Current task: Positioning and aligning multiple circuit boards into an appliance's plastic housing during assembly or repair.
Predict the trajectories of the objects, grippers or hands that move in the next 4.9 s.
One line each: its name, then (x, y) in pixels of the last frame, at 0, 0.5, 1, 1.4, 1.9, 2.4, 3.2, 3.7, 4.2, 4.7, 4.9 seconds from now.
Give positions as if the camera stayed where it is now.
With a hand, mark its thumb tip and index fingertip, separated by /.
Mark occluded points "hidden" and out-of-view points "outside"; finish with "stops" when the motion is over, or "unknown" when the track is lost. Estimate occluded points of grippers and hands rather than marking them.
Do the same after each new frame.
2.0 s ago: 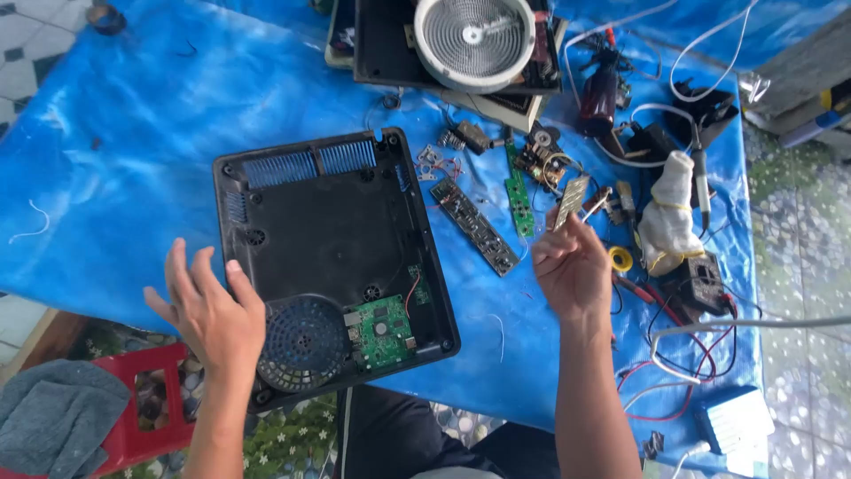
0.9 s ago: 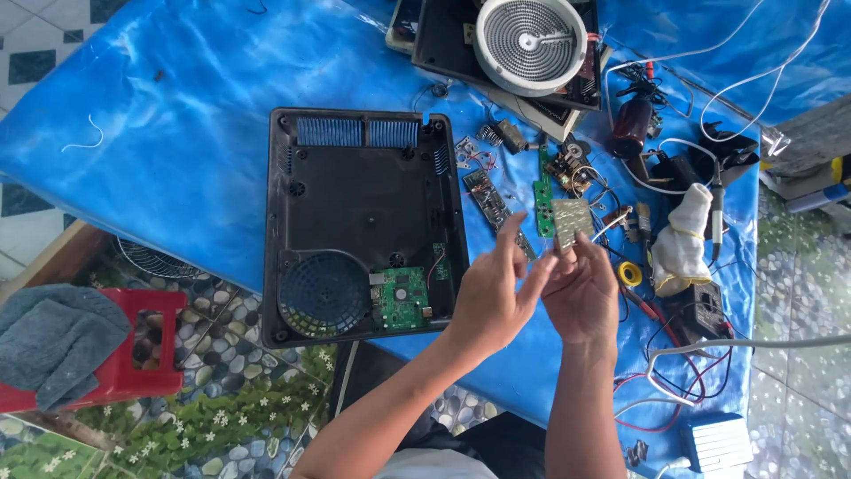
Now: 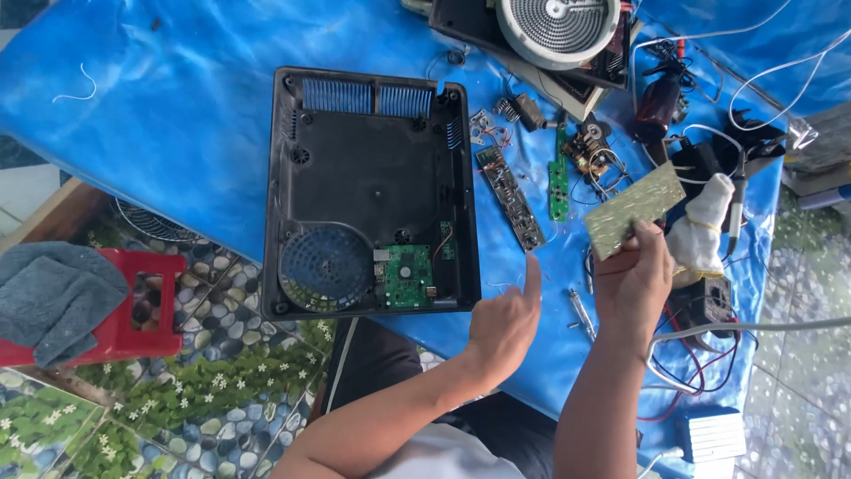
long brown circuit board: (634, 210) (597, 185) (362, 196) (347, 203) stops
left hand: (527, 298)/(528, 262) (516, 410)/(505, 409) (223, 272)/(216, 243) (263, 264)/(261, 244) (261, 266)/(262, 245) (263, 266)/(263, 246) (260, 270)/(260, 247) stops
right hand: (643, 228)/(636, 241) (603, 203)/(601, 204) (389, 218)/(380, 193) (375, 218)/(359, 199) (381, 215)/(360, 189) (388, 214)/(365, 187) (326, 223)/(323, 216) (317, 211)/(321, 211) (318, 220)/(324, 219) (350, 216)/(338, 187) (349, 212)/(335, 189)

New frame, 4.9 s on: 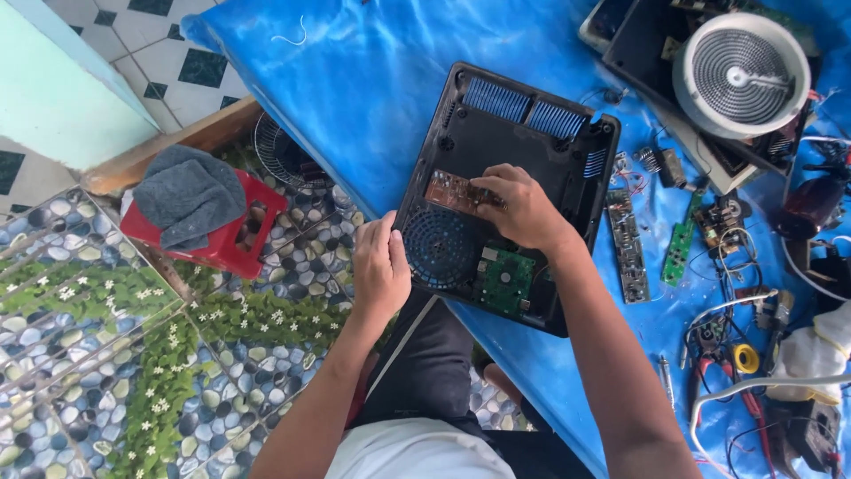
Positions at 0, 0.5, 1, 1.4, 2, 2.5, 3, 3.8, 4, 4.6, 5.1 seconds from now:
long dark circuit board: (628, 246) (628, 246) (628, 246) (628, 246) (633, 239) (589, 184) (504, 175) (511, 178) (510, 175) (512, 171) (509, 146)
right hand: (478, 205)/(473, 180) (482, 207)/(476, 178) (629, 200)/(642, 172) (645, 241)/(657, 217) (625, 270)/(657, 255) (603, 223)/(628, 188) (530, 199)/(531, 168) (565, 207)/(562, 178) (565, 205)/(561, 173) (549, 202)/(557, 167) (547, 179)/(553, 154)

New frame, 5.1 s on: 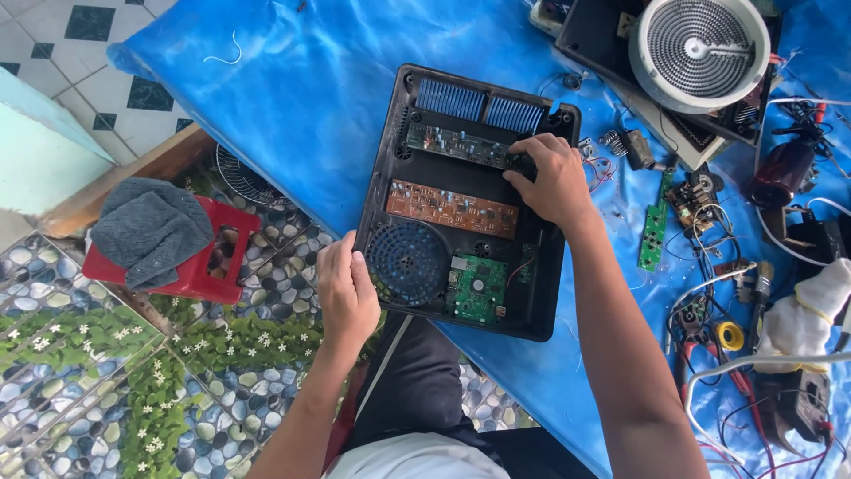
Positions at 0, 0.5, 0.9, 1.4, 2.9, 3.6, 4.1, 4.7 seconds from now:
right hand: (510, 177)/(512, 150) (508, 174)/(509, 153) (506, 174)/(503, 153) (514, 176)/(503, 165) (493, 171)/(488, 142) (516, 173)/(521, 152) (523, 174)/(522, 155) (529, 174)/(535, 146)

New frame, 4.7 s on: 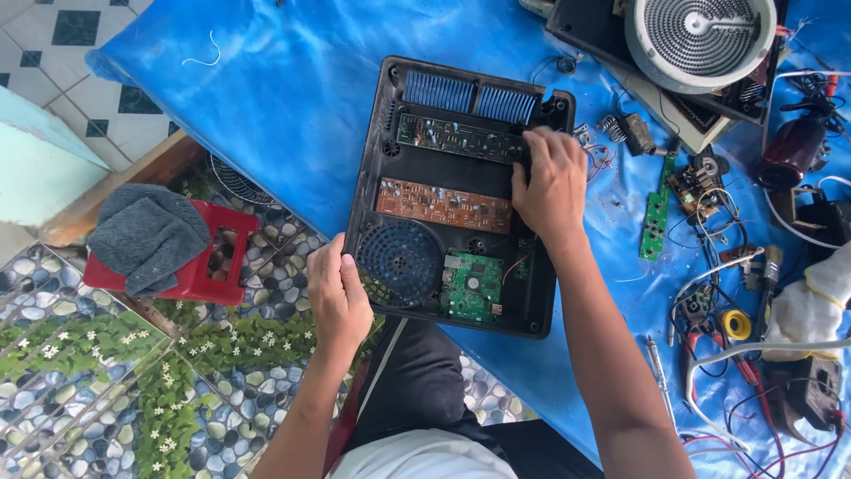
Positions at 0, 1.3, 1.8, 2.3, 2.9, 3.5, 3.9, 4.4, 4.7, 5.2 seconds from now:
long dark circuit board: (459, 138) (461, 142) (461, 142) (461, 141) (462, 139) (474, 147) (478, 149) (477, 148) (476, 145) (467, 144)
right hand: (521, 166)/(526, 136) (512, 170)/(509, 141) (498, 166)/(501, 139) (497, 166)/(500, 140) (500, 167)/(502, 138) (434, 167)/(409, 140) (432, 176)/(407, 141) (430, 173)/(409, 141) (429, 165)/(409, 142) (669, 184)/(682, 147)

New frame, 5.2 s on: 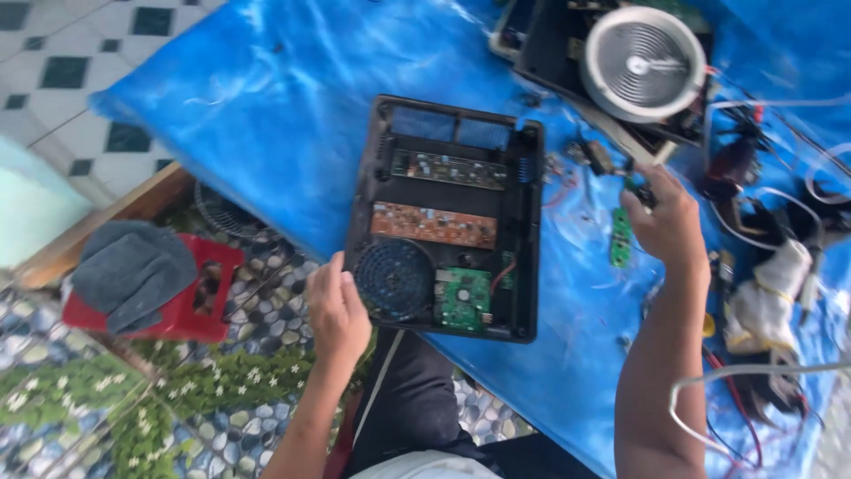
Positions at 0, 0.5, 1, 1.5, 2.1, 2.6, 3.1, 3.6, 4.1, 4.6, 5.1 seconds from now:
narrow bright green circuit board: (621, 229) (621, 229) (627, 215) (622, 223) (649, 218) (653, 188) (672, 185) (680, 192) (695, 224) (755, 230) (525, 205)
left hand: (345, 275)/(341, 253) (346, 275)/(340, 253) (346, 276)/(339, 254) (344, 273)/(342, 254) (343, 276)/(341, 255) (342, 277)/(340, 255) (342, 274)/(341, 252) (363, 276)/(348, 247) (613, 308)/(598, 285) (580, 351)/(597, 327) (580, 356)/(567, 359)
right hand: (627, 197)/(634, 166) (635, 244)/(654, 235) (629, 246)/(653, 244) (613, 252)/(637, 253) (678, 248)/(676, 238) (671, 219)/(661, 211) (662, 208)/(663, 197) (669, 217)/(667, 203) (667, 265)/(669, 249) (732, 254)/(730, 250) (542, 225)/(549, 207)

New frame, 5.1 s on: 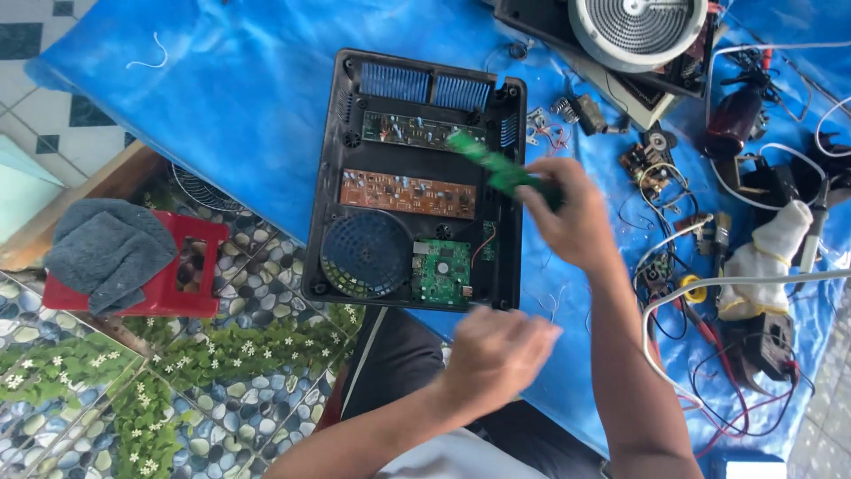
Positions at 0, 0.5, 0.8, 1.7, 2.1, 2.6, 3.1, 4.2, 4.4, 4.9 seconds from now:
narrow bright green circuit board: (503, 169) (407, 164) (408, 164) (418, 167) stops
left hand: (557, 331)/(543, 334) (305, 239)/(283, 219) (320, 241)/(307, 227) (305, 247)/(308, 227) (307, 253)/(309, 230) stops
right hand: (521, 191)/(528, 170) (429, 167)/(424, 150) (429, 167)/(432, 158) (509, 177)/(494, 161) (518, 205)/(499, 174) (456, 194)/(456, 178) (482, 242)/(475, 232) (494, 237)/(489, 235) (494, 238)/(487, 236) (484, 244)/(482, 242)

